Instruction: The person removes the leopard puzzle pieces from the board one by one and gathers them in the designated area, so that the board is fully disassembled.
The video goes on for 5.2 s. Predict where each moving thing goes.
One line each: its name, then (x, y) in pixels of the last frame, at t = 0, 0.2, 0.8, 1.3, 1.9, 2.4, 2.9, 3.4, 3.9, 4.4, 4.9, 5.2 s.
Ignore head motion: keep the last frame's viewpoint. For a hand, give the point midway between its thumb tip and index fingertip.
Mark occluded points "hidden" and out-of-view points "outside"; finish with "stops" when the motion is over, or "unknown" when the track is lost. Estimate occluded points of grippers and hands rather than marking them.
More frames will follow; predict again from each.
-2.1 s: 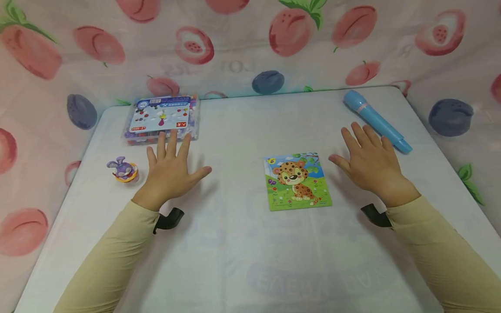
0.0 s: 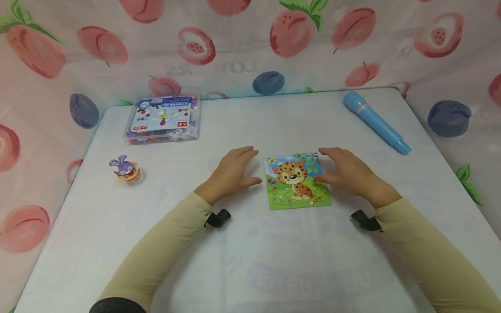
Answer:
leopard ear and sky puzzle piece: (276, 164) (276, 164) (276, 164) (276, 164) (276, 164) (279, 164) (279, 163) (279, 165) (277, 164) (262, 164) (228, 169) (210, 170)
left hand: (261, 166) (267, 167) (277, 169) (277, 169) (279, 168) (279, 167) (280, 167) (281, 168) (278, 164) (260, 161) (226, 165) (207, 167)
right hand: (318, 165) (314, 169) (311, 174) (311, 176) (311, 176) (305, 177) stops

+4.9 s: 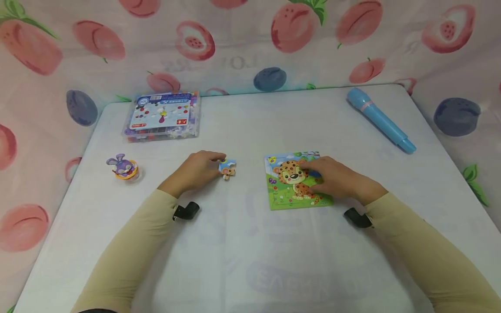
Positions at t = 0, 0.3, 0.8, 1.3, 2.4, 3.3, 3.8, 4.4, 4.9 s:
leopard ear and sky puzzle piece: (228, 168) (209, 169) (188, 169) (180, 169) (177, 167) stops
left hand: (226, 164) (207, 165) (186, 167) (178, 166) (180, 166) (229, 163) (270, 167) (282, 166) (284, 168)

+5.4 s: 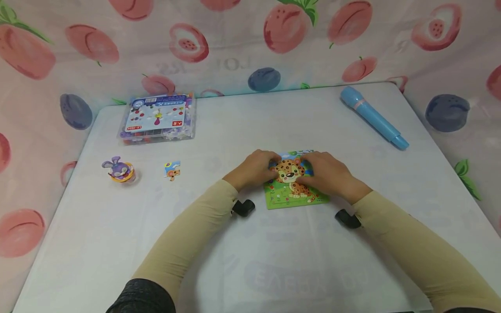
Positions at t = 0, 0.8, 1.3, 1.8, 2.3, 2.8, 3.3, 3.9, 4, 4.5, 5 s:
leopard forehead puzzle piece: (290, 162) (289, 161) (289, 161) (289, 161) (283, 163) (283, 164) (284, 164) (268, 164) (263, 164) (234, 163) (214, 166)
left hand: (281, 166) (283, 162) (284, 160) (284, 159) (276, 161) (279, 166) (282, 167) (266, 164) (260, 163) (231, 163) (211, 166)

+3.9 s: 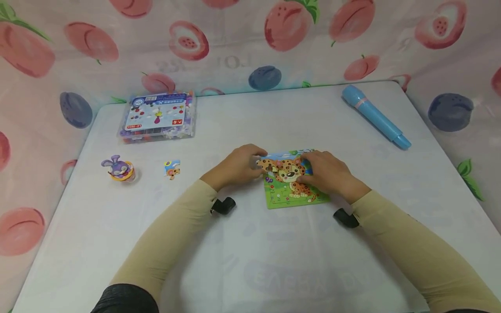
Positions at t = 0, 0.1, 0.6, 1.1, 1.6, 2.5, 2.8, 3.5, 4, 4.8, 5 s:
leopard forehead puzzle piece: (268, 163) (263, 163) (234, 162) (214, 165) (204, 166) (195, 166) stops
left hand: (267, 163) (261, 162) (231, 162) (211, 165) (200, 166) (192, 165) (192, 165) (193, 165) (209, 161) (257, 164) (271, 163)

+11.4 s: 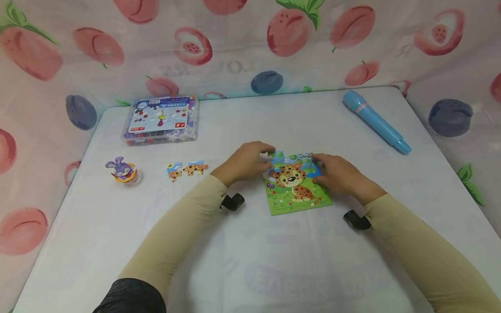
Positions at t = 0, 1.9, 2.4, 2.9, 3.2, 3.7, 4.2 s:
blue and green puzzle piece: (276, 159) (219, 166) stops
left hand: (275, 158) (216, 164) (216, 164) (215, 165) (216, 164) (244, 173) (268, 181)

